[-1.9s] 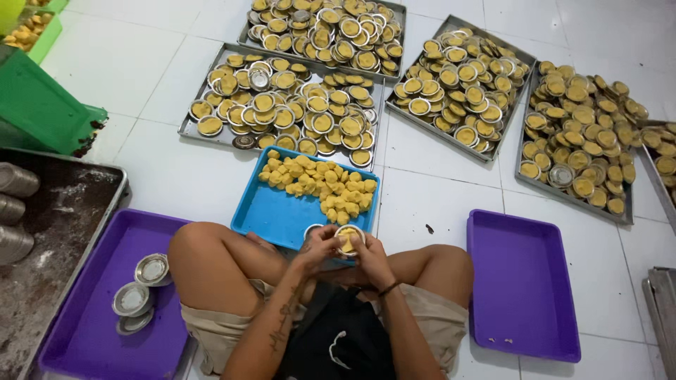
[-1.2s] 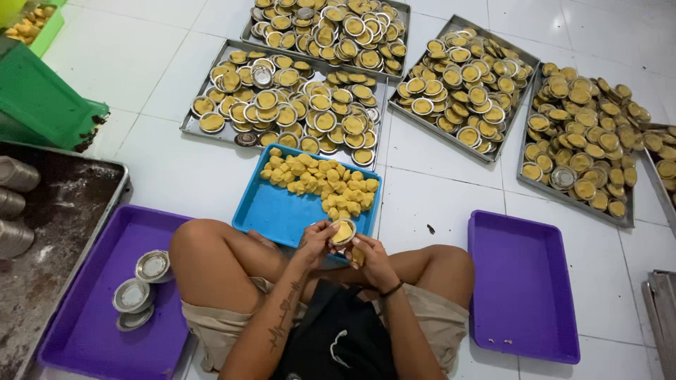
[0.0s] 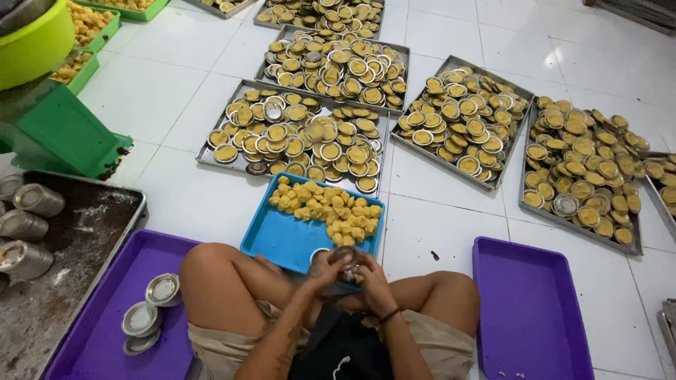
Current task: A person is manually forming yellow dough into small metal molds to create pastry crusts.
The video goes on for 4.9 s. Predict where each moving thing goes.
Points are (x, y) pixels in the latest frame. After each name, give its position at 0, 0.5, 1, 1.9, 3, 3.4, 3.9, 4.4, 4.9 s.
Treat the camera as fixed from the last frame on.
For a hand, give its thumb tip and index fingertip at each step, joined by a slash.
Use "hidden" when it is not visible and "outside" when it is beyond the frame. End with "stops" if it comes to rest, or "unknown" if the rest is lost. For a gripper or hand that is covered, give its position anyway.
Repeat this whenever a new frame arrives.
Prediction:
small metal mold: (345, 259) (348, 258) (353, 260) (369, 254) (358, 261) (357, 259) (353, 266) hidden hidden
left hand: (349, 256)/(349, 257) (353, 255)/(352, 250) (352, 260)/(350, 254) (314, 217)/(304, 205) (353, 264)/(355, 253) (342, 259)/(342, 258) (351, 261)/(348, 264) (331, 229)/(328, 230) (343, 244)/(342, 234)
right hand: (356, 269)/(352, 251) (346, 266)/(359, 235) (353, 262)/(354, 263) (366, 262)/(369, 249) (353, 257)/(353, 268) (358, 257)/(356, 256) (361, 251)/(347, 259) (364, 257)/(362, 252) (373, 258)/(370, 252)

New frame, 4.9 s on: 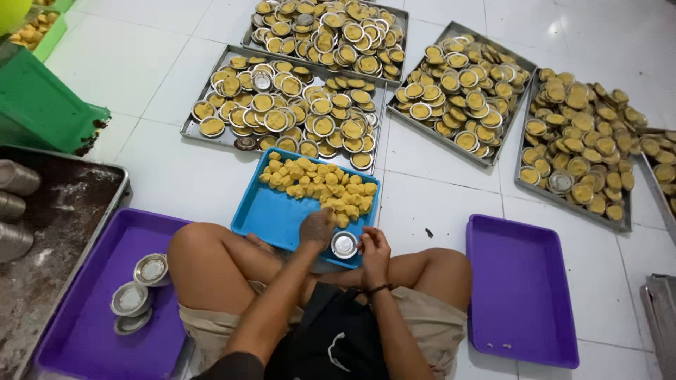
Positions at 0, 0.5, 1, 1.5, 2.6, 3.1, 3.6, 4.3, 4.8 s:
yellow dough ball: hidden hidden hidden hidden hidden hidden (333, 211) (360, 244) (374, 249)
left hand: (334, 221)/(333, 211) (353, 240)/(353, 236) (356, 239)/(351, 236) (332, 232)/(329, 224) (353, 237)/(348, 241) (332, 207)/(330, 207) (330, 214)/(328, 210) (339, 233)/(341, 228) (348, 245)/(347, 240)
right hand: (364, 235)/(362, 229) (366, 235)/(366, 229) (358, 232)/(356, 248) (356, 235)/(354, 233) (348, 240)/(349, 248) (372, 232)/(363, 230) (363, 234)/(359, 228) (361, 239)/(360, 231) (382, 233)/(374, 237)

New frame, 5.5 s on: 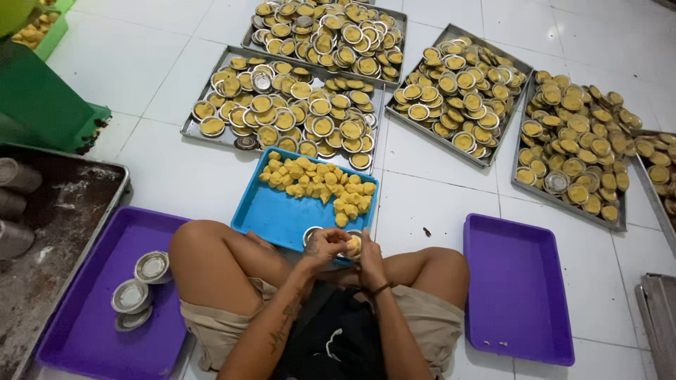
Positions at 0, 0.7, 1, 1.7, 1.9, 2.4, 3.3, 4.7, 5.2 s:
small metal mold: (352, 245) (346, 242) (349, 242) (343, 230) (343, 231) (337, 248) hidden hidden hidden
small metal mold: hidden hidden hidden hidden hidden (369, 230) (346, 234) (348, 244) (341, 241)
left hand: (352, 245)/(352, 238) (349, 233)/(345, 238) (347, 233)/(345, 239) (339, 228)/(336, 234) (338, 227)/(338, 232) (335, 240)/(329, 248) (347, 232)/(345, 236) (350, 240)/(350, 243) (334, 232)/(334, 240)
right hand: (362, 224)/(350, 249) (344, 241)/(343, 249) (354, 230)/(350, 240) (354, 238)/(350, 242) (352, 239)/(350, 240) (364, 233)/(368, 231) (341, 237)/(357, 222) (357, 232)/(358, 239) (365, 235)/(363, 230)

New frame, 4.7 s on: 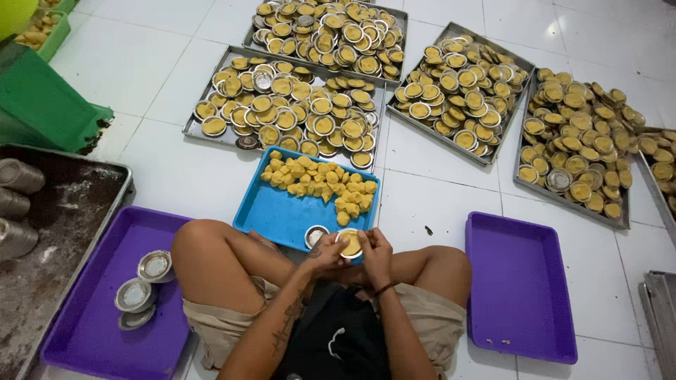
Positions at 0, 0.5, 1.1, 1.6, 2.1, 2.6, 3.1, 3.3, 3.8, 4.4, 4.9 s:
small metal mold: hidden hidden (346, 243) (354, 240) (351, 240) (349, 227) (332, 196) hidden hidden hidden hidden
yellow dough ball: hidden hidden hidden hidden hidden hidden hidden hidden (352, 229) (379, 232) (357, 238)
left hand: (352, 239)/(352, 242) (335, 231)/(335, 239) (350, 217)/(342, 215) (346, 237)/(343, 235) (345, 238)/(344, 239) (346, 229)/(341, 232) (335, 207)/(333, 214) (344, 203)/(338, 193) (350, 228)/(346, 224) (349, 225)/(350, 221) (354, 246)/(341, 228)
right hand: (359, 231)/(359, 238) (367, 234)/(364, 229) (372, 232)/(372, 229) (355, 233)/(354, 248) (357, 232)/(353, 237) (362, 232)/(357, 230) (364, 236)/(364, 226) (364, 235)/(362, 228) (360, 228)/(355, 224) (389, 228)/(384, 228) (355, 232)/(355, 239)

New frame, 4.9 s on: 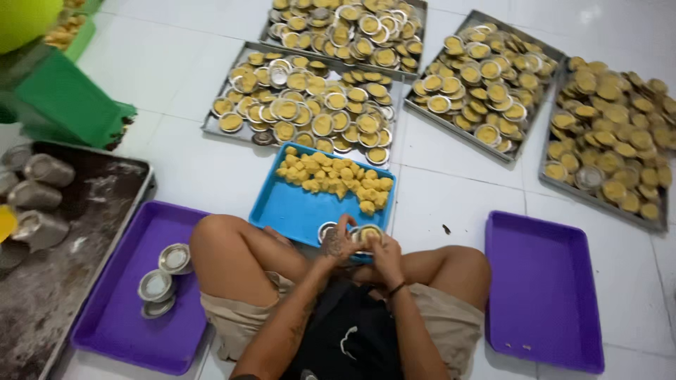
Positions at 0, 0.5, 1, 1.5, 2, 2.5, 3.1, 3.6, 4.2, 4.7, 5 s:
small metal mold: hidden hidden (358, 242) (366, 238) (368, 242) (341, 149) hidden hidden hidden hidden hidden
small metal mold: hidden hidden hidden hidden hidden (358, 242) (358, 242) (358, 242) (366, 239) (368, 241) (348, 203)
yellow dough ball: hidden hidden hidden hidden hidden hidden (325, 208) (394, 232) (368, 238) hidden hidden
left hand: (367, 245)/(354, 226) (347, 230)/(346, 232) (358, 222)/(358, 214) (369, 239)/(366, 235) (363, 231)/(358, 241) (335, 195)/(333, 191) (328, 214)/(322, 206) (361, 221)/(361, 215) (367, 247)/(359, 227) (369, 241)/(364, 244) (343, 216)/(343, 209)
right hand: (367, 230)/(368, 237) (362, 244)/(366, 236) (387, 231)/(381, 228) (369, 231)/(367, 248) (367, 233)/(366, 244) (370, 244)/(374, 231) (374, 234)/(369, 231) (407, 228)/(400, 226) (367, 235)/(367, 238) (371, 230)/(369, 245) (373, 244)/(372, 231)

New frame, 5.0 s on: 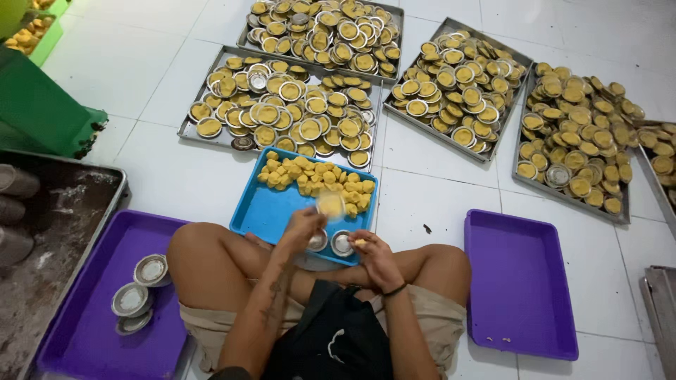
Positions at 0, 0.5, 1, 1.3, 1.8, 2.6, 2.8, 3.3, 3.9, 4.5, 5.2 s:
small metal mold: (342, 244) (342, 244) (354, 237) (356, 240) (331, 204) hidden hidden hidden hidden hidden hidden
small metal mold: hidden hidden hidden hidden (342, 243) (342, 243) (342, 243) (351, 238) (356, 239) (347, 228) (345, 227)
yellow dough ball: hidden hidden hidden hidden hidden (359, 232) (376, 231) (355, 234) (354, 240) (348, 228) (346, 227)
left hand: (327, 218)/(327, 211) (358, 221)/(346, 208) (353, 238)/(346, 231) (360, 235)/(353, 240) (324, 216)/(326, 222) (351, 226)/(349, 223) (335, 215)/(333, 212) (356, 241)/(352, 231) (349, 230)/(345, 236) (343, 227)/(340, 234) (341, 226)/(345, 231)
right hand: (357, 245)/(356, 232) (382, 230)/(388, 216) (352, 234)/(351, 243) (357, 229)/(354, 245) (375, 227)/(359, 230) (357, 233)/(360, 224) (370, 232)/(376, 225) (350, 228)/(348, 240) (359, 230)/(355, 236) (356, 237)/(351, 234) (356, 236)/(352, 231)

